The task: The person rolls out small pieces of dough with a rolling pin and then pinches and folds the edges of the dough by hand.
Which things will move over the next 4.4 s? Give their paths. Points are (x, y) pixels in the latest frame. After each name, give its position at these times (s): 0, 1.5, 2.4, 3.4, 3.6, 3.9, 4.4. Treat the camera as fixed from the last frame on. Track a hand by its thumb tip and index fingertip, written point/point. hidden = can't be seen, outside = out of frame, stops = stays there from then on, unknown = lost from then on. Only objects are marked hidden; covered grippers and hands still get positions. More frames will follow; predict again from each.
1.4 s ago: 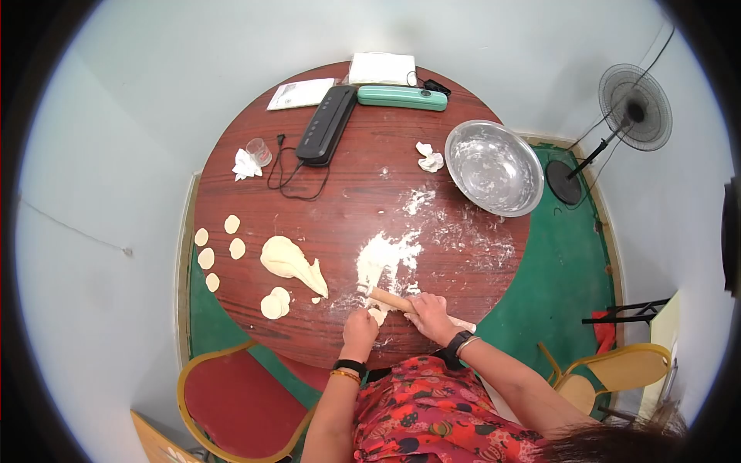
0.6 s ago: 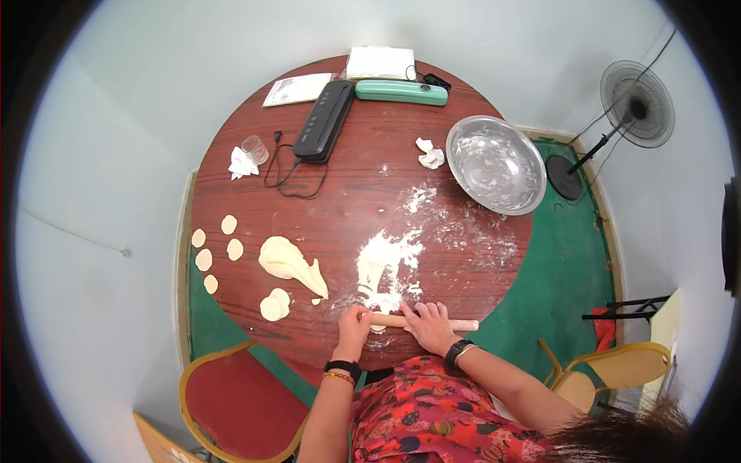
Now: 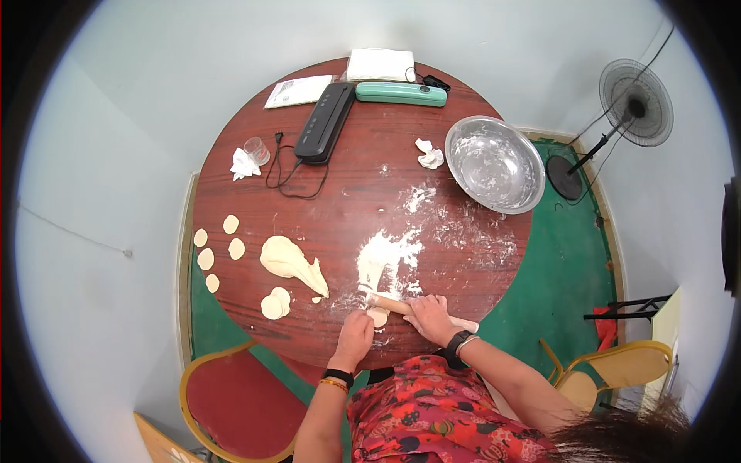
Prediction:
wooden rolling pin: (423, 313) (418, 314) (418, 329) (421, 313) (424, 311) (419, 325) (414, 326)
left hand: (371, 322)/(371, 317) (360, 302)/(353, 297) (372, 334)/(367, 328) (360, 309)/(357, 304) (371, 330)/(371, 321) (376, 347)/(373, 336) (362, 330)/(362, 327)
right hand: (406, 319)/(407, 302) (402, 322)/(399, 305) (402, 337)/(398, 321) (402, 320)/(405, 304) (404, 317)/(409, 300) (401, 333)/(402, 318) (401, 333)/(394, 315)

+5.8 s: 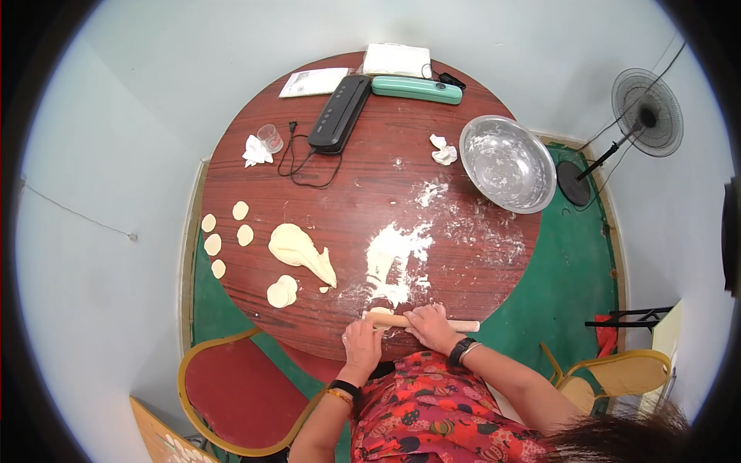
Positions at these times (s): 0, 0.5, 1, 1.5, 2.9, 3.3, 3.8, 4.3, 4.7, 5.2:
wooden rolling pin: (421, 323) (422, 314) (425, 308) (425, 309) (421, 298) (421, 320) (423, 304) (421, 298) (420, 321) (425, 309)
left hand: (380, 333)/(374, 317) (377, 308)/(370, 285) (376, 300)/(366, 280) (387, 336)/(379, 319) (382, 329)/(379, 317) (374, 327)/(369, 307) (376, 286)/(367, 265) (385, 328)/(381, 312) (386, 337)/(379, 320) (377, 300)/(367, 278)
right hand: (409, 330)/(406, 314) (410, 319)/(407, 296) (411, 316)/(412, 300) (412, 315)/(413, 299) (414, 306)/(414, 291) (414, 329)/(410, 308) (414, 300)/(416, 282) (416, 308)/(417, 290) (415, 329)/(413, 313) (414, 314)/(411, 292)

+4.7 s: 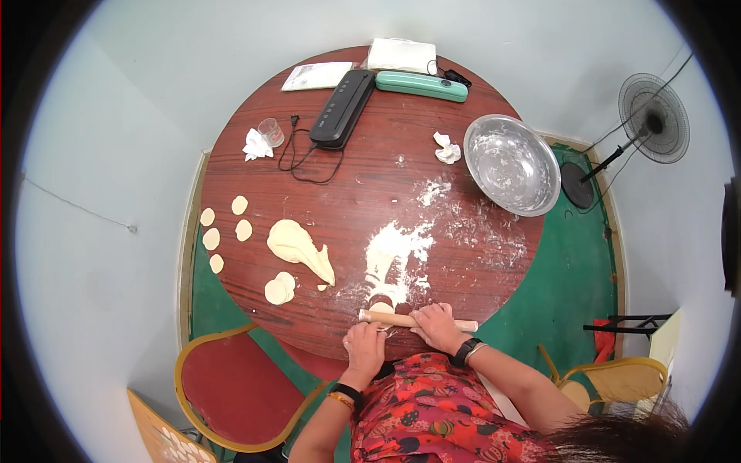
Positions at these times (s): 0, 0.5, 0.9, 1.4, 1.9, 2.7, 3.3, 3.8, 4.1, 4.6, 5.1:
wooden rolling pin: (418, 322) (424, 311) (424, 306) (431, 302) (435, 304) (425, 322) (427, 310) (427, 305) (430, 310) (419, 327) (424, 316)
left hand: (383, 338)/(377, 320) (376, 300)/(366, 277) (371, 292)/(356, 270) (378, 308)/(369, 306) (380, 318)/(379, 314) (370, 328)/(359, 311) (376, 290)/(361, 270) (371, 304)/(363, 288) (385, 336)/(381, 319) (379, 339)/(371, 323) (378, 303)/(369, 279)
right hand: (413, 330)/(412, 314) (413, 315)/(410, 293) (411, 314)/(414, 296) (420, 308)/(425, 291) (426, 311)/(430, 295) (416, 330)/(416, 314) (419, 308)/(419, 287) (425, 315)/(423, 299) (428, 320)/(428, 303) (418, 336)/(415, 320) (420, 317)/(420, 296)

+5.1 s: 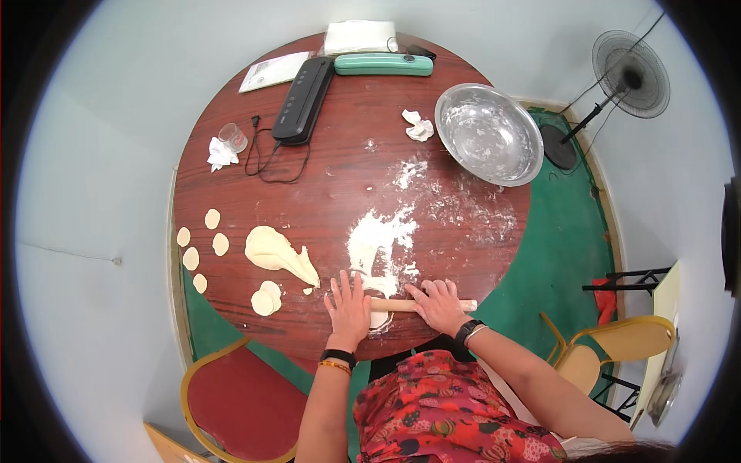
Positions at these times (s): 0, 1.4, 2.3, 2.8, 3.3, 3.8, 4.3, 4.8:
wooden rolling pin: (418, 306) (417, 303) (416, 305) (416, 301) (440, 292) stops
flat round dough wrapper: (377, 316) (376, 316) (377, 315) (374, 313) (378, 312) (332, 311) (263, 307) (263, 307)
left hand: (368, 299)/(354, 275) (378, 334)/(376, 318) (370, 308)/(361, 285) (362, 313)/(345, 302) (370, 310)/(364, 306) (324, 301)/(317, 296) (259, 314)/(247, 311) (293, 306)/(280, 296)
right hand: (414, 307)/(410, 286) (413, 313)/(417, 297) (407, 308)/(403, 291) (412, 310)/(413, 294) (432, 300)/(438, 285) stops

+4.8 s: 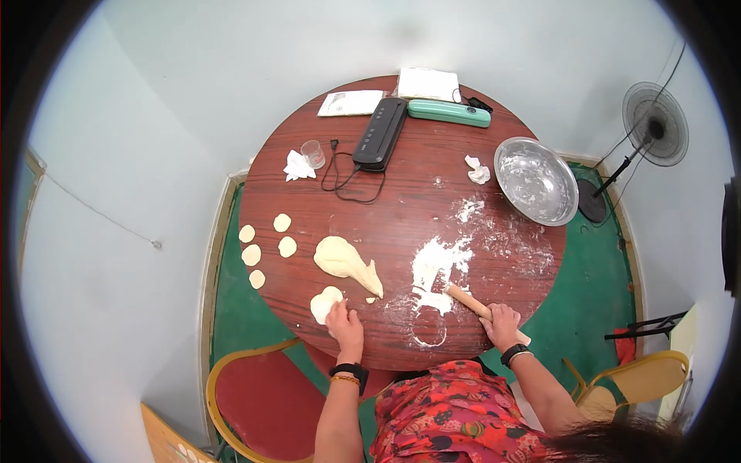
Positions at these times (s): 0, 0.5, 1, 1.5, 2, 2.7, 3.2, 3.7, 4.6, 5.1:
small dough piece: (370, 300) hidden hidden hidden hidden hidden hidden hidden (378, 318) (391, 314)
left hand: (354, 311)/(343, 301) (386, 290)/(368, 286) (374, 297)/(367, 293) (371, 295)/(366, 294) (370, 298)/(368, 296) (371, 302)/(362, 299) (368, 306)/(362, 305) (368, 301)/(368, 301) (380, 315)/(381, 306) (388, 311)/(392, 300)

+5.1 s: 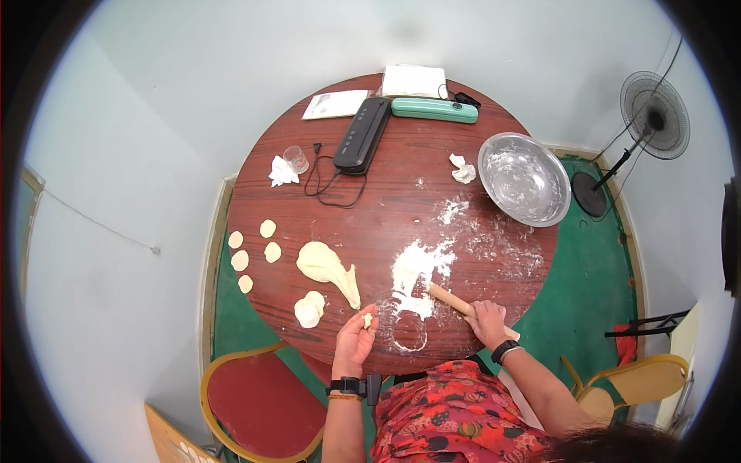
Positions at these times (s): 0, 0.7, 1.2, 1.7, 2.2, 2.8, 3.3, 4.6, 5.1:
small dough piece: (367, 319) (416, 302) (407, 295) (425, 306) (417, 312) (416, 313) hidden hidden hidden
left hand: (363, 317)/(369, 306) (417, 305)/(416, 298) (409, 299)/(407, 293) (419, 307)/(416, 298) (413, 311)/(412, 304) (413, 312)/(413, 304) (404, 305)/(422, 294) (368, 303)/(397, 284) (372, 306)/(386, 288)
right hand: (467, 320)/(472, 306) (469, 322)/(474, 301) (470, 323)/(474, 305) (425, 313)/(424, 297) (421, 317)/(416, 306) (420, 314)/(413, 308) (410, 316)/(409, 290) (390, 324)/(394, 288) (379, 343)/(387, 298)

